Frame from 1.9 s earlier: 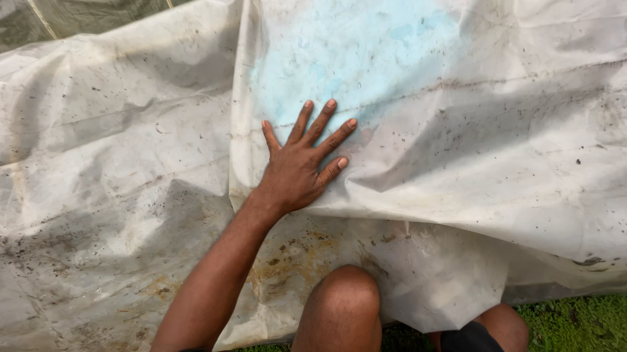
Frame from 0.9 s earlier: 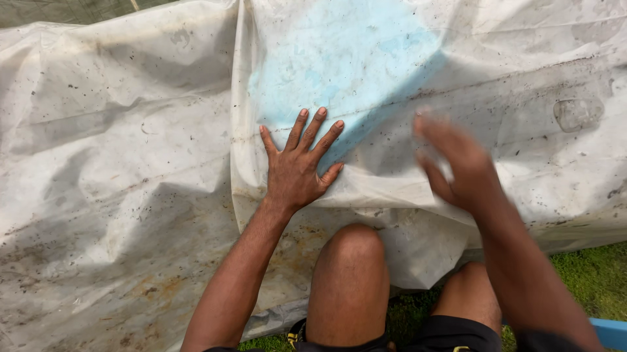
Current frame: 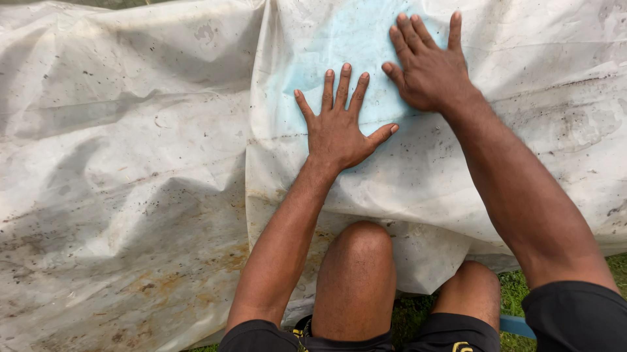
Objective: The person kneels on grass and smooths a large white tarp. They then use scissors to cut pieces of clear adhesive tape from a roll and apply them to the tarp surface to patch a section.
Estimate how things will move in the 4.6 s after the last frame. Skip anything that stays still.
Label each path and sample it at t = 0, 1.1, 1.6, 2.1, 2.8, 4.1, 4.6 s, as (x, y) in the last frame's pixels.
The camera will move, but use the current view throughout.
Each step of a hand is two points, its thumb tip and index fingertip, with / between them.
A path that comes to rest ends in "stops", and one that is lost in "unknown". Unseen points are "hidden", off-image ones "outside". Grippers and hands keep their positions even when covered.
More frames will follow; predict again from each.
left hand: (393, 131)/(365, 77) (377, 139)/(335, 85) (374, 138)/(330, 83) (376, 140)/(330, 83) (371, 140)/(322, 82) (275, 349)/(261, 329) (207, 304)/(186, 285)

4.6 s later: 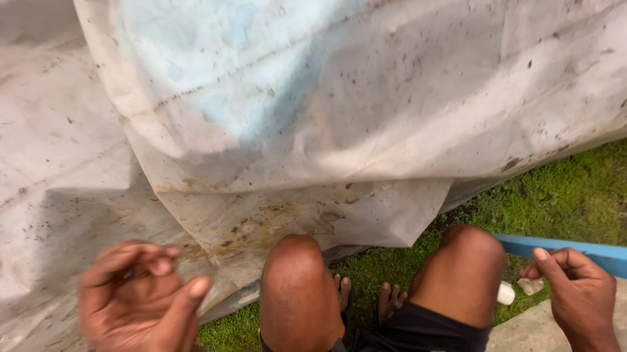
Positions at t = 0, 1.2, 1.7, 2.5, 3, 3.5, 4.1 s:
roll of clear tape: (506, 293) (474, 279) (518, 314) (405, 296) (396, 312) (396, 307) (395, 306)
left hand: (190, 282)/(152, 266) (392, 339)/(384, 288) (430, 332)/(433, 275) (376, 326)/(382, 283) (364, 334)/(368, 293) (361, 334)/(363, 283) (372, 342)/(373, 276)
right hand: (543, 259)/(537, 270) (454, 276)/(511, 284) (496, 342)/(582, 339) (445, 323)/(478, 302) (428, 337)/(450, 320) (425, 331)/(453, 314) (450, 345)/(482, 327)

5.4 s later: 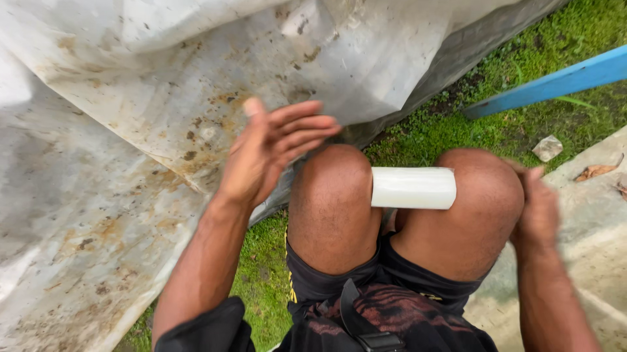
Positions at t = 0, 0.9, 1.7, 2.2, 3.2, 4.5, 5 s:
roll of clear tape: (413, 188) (413, 188) (413, 188) (413, 188) (416, 178) (401, 175) (396, 158)
left hand: (250, 116)/(308, 118) (260, 199)/(240, 190) (482, 319)/(479, 304) (476, 311)/(466, 300) (386, 203)/(412, 113) (373, 152)/(371, 150) (360, 145)/(364, 124)
right hand: (542, 170)/(503, 168) outside/(591, 164) (458, 317)/(453, 307) (463, 296)/(468, 283) (446, 199)/(422, 116) (418, 158)/(422, 158) (412, 139)/(422, 132)

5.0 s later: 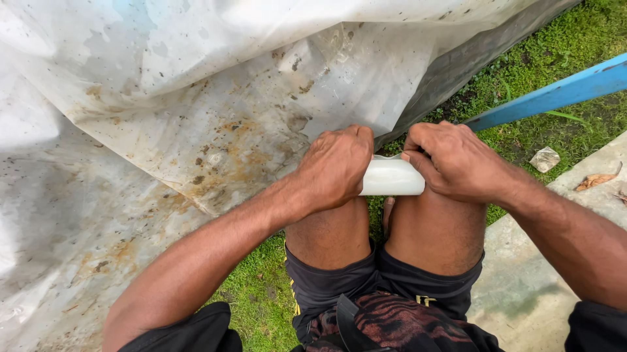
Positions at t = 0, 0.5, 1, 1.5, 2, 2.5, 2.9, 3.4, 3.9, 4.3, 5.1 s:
roll of clear tape: (391, 178) (392, 182) (398, 184) (399, 183) (386, 184) (375, 194) (382, 193) (393, 189) stops
pink-handled scissors: hidden hidden hidden hidden hidden hidden hidden hidden (505, 169) (498, 182) (468, 180)
left hand: (357, 166)/(359, 147) (356, 170)/(361, 155) (361, 168)/(369, 149) (371, 171)/(373, 160) (370, 142)/(369, 142) (372, 161)/(361, 153) (406, 159)/(363, 152) (414, 154)/(373, 145) (414, 154)/(379, 148) (419, 153)/(381, 147) (420, 154)/(377, 147)
right hand: (405, 159)/(414, 153) (402, 160)/(415, 155) (412, 159)/(423, 153) (431, 169)/(437, 161) (421, 143)/(425, 133) (453, 204)/(461, 198) (440, 212)/(449, 204) (484, 209)/(481, 187) (524, 195)/(505, 160) (524, 210)/(500, 173) (497, 209)/(481, 185)

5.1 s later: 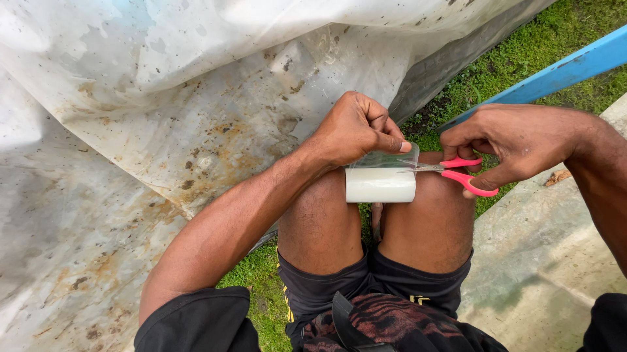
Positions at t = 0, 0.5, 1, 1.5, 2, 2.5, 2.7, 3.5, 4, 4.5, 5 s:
pink-handled scissors: (448, 171) (448, 173) (448, 172) (448, 171) (445, 175) (442, 176) (443, 176) (448, 178) (442, 175) (437, 176) (432, 177)
left hand: (402, 146)/(362, 140) (403, 141)/(372, 130) (406, 151)/(403, 144) (381, 151)/(411, 153) (379, 156)/(414, 151) (378, 158)/(411, 151) (377, 159)/(412, 152) (378, 164)/(414, 154) stops
right hand: (476, 196)/(460, 176) (478, 196)/(465, 178) (477, 196)/(463, 178) (476, 196)/(462, 178) (469, 205)/(457, 174) (466, 200)/(451, 179) (468, 198)/(454, 178) (474, 202)/(459, 183) (468, 201)/(453, 179) (464, 200)/(443, 173) (455, 204)/(435, 172)

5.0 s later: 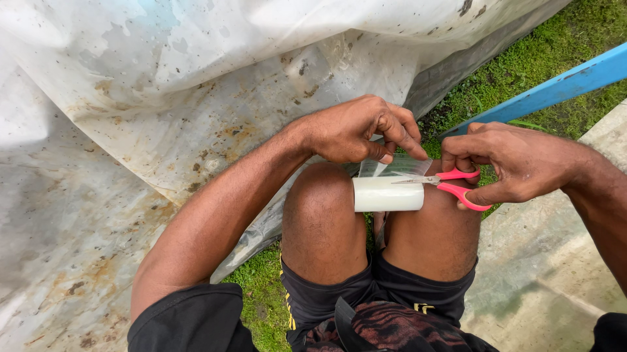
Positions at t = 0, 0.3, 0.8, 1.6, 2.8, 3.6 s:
pink-handled scissors: (441, 182) (439, 181) (439, 181) (436, 180) (413, 177) (377, 177)
piece of clear tape: hidden hidden hidden hidden (398, 161) (415, 137)
left hand: (389, 168)/(428, 159) (386, 168)/(424, 164) (385, 162)/(418, 163) (386, 163)/(418, 161) (390, 162)/(426, 156) (410, 135)/(445, 118)
right hand: (464, 209)/(443, 178) (465, 204)/(445, 180) (467, 204)/(443, 180) (464, 202)/(444, 182) (443, 191)/(424, 174) (399, 190)/(380, 171)

